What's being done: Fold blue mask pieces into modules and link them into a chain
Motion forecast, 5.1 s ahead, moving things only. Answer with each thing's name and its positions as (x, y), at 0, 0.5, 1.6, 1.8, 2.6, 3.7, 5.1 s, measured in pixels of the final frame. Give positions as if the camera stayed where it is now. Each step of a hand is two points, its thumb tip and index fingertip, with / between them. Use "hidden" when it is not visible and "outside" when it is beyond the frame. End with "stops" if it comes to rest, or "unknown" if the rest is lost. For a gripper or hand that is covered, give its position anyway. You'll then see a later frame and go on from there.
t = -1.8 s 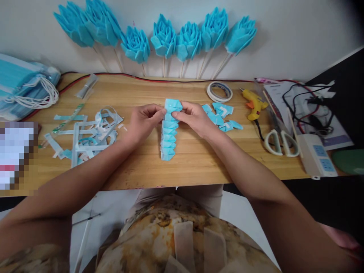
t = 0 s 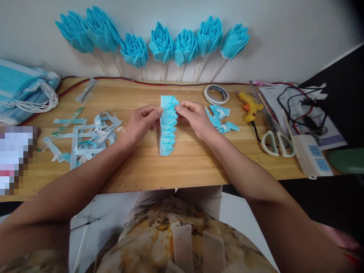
chain of folded blue mask modules: (168, 126) (168, 125) (167, 119) (168, 120) (166, 113) (170, 114) (169, 112)
left hand: (166, 108)/(162, 120) (167, 109)/(161, 120) (165, 110)/(161, 117) (166, 109)/(162, 118) (161, 100)/(159, 115) (167, 108)/(163, 122) (166, 105)/(162, 123)

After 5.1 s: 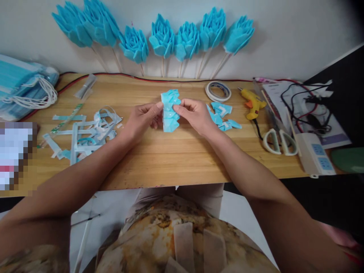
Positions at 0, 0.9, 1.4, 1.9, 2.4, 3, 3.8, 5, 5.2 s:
left hand: (167, 102)/(162, 120) (168, 106)/(163, 116) (166, 102)/(162, 119) (167, 106)/(162, 115) (170, 108)/(162, 119) (165, 103)/(160, 118) (169, 112)/(163, 119) (171, 118)/(166, 122) (167, 109)/(165, 120)
right hand: (169, 106)/(181, 115) (171, 104)/(180, 117) (171, 105)/(180, 114) (175, 100)/(179, 116) (168, 110)/(181, 117) (169, 107)/(175, 118) (167, 111)/(173, 115) (172, 107)/(178, 115) (173, 105)/(179, 113)

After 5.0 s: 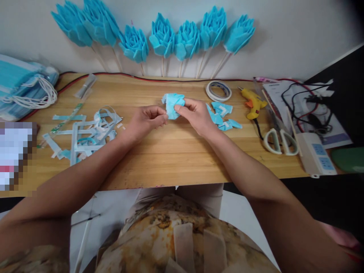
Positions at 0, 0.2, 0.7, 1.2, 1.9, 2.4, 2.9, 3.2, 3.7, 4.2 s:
left hand: (171, 118)/(166, 121) (167, 109)/(166, 120) (168, 112)/(163, 118) (170, 112)/(163, 119) (171, 111)/(163, 119) (170, 112)/(163, 119) (166, 103)/(161, 119) (169, 109)/(161, 117) (168, 104)/(163, 120) (168, 110)/(163, 117)
right hand: (172, 107)/(179, 114) (173, 104)/(180, 113) (172, 105)/(178, 118) (169, 110)/(175, 117) (169, 111)/(176, 118) (170, 108)/(176, 118) (167, 111)/(176, 118) (171, 105)/(178, 118) (170, 105)/(182, 115) (178, 95)/(180, 114)

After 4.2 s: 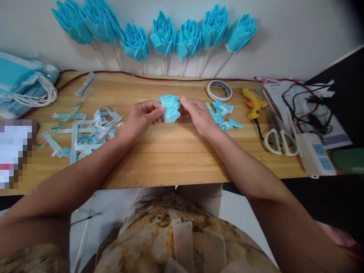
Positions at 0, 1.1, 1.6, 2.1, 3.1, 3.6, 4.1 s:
chain of folded blue mask modules: (170, 107) (172, 103) (171, 105) (172, 103) (171, 105) (168, 98) (165, 93)
left hand: (169, 109)/(163, 116) (173, 113)/(166, 117) (171, 113)/(165, 118) (167, 103)/(165, 117) (164, 97)/(165, 116) (170, 106)/(165, 116) (162, 98)/(165, 111)
right hand: (179, 94)/(181, 113) (171, 107)/(181, 116) (170, 105)/(174, 115) (174, 100)/(181, 114) (173, 102)/(181, 116) (171, 105)/(179, 114) (171, 105)/(174, 115)

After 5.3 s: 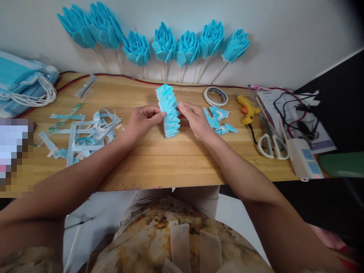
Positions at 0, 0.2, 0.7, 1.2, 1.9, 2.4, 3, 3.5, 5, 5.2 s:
chain of folded blue mask modules: (169, 111) (172, 108) (169, 115) (169, 116) (170, 121) (171, 126) (172, 130) (170, 134) (163, 135) (162, 134)
left hand: (168, 113)/(164, 121) (172, 114)/(164, 125) (166, 107)/(162, 117) (163, 104)/(161, 118) (167, 109)/(163, 117) (170, 113)/(162, 119) (171, 112)/(164, 118) (171, 113)/(163, 122) (171, 114)/(164, 120) (167, 111)/(163, 119)
right hand: (177, 101)/(177, 116) (173, 104)/(179, 116) (178, 100)/(176, 117) (170, 108)/(176, 117) (172, 106)/(170, 110) (169, 114)/(170, 114) (169, 113)/(167, 108) (171, 110)/(167, 103) (171, 113)/(166, 105) (173, 106)/(166, 105)

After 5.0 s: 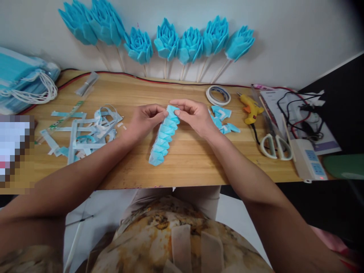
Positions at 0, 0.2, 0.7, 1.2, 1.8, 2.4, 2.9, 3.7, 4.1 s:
left hand: (173, 112)/(166, 119) (169, 110)/(165, 118) (170, 105)/(164, 119) (169, 111)/(164, 117) (170, 107)/(163, 116) (169, 103)/(164, 117) (170, 111)/(163, 119) (170, 110)/(163, 117) (171, 113)/(164, 118)

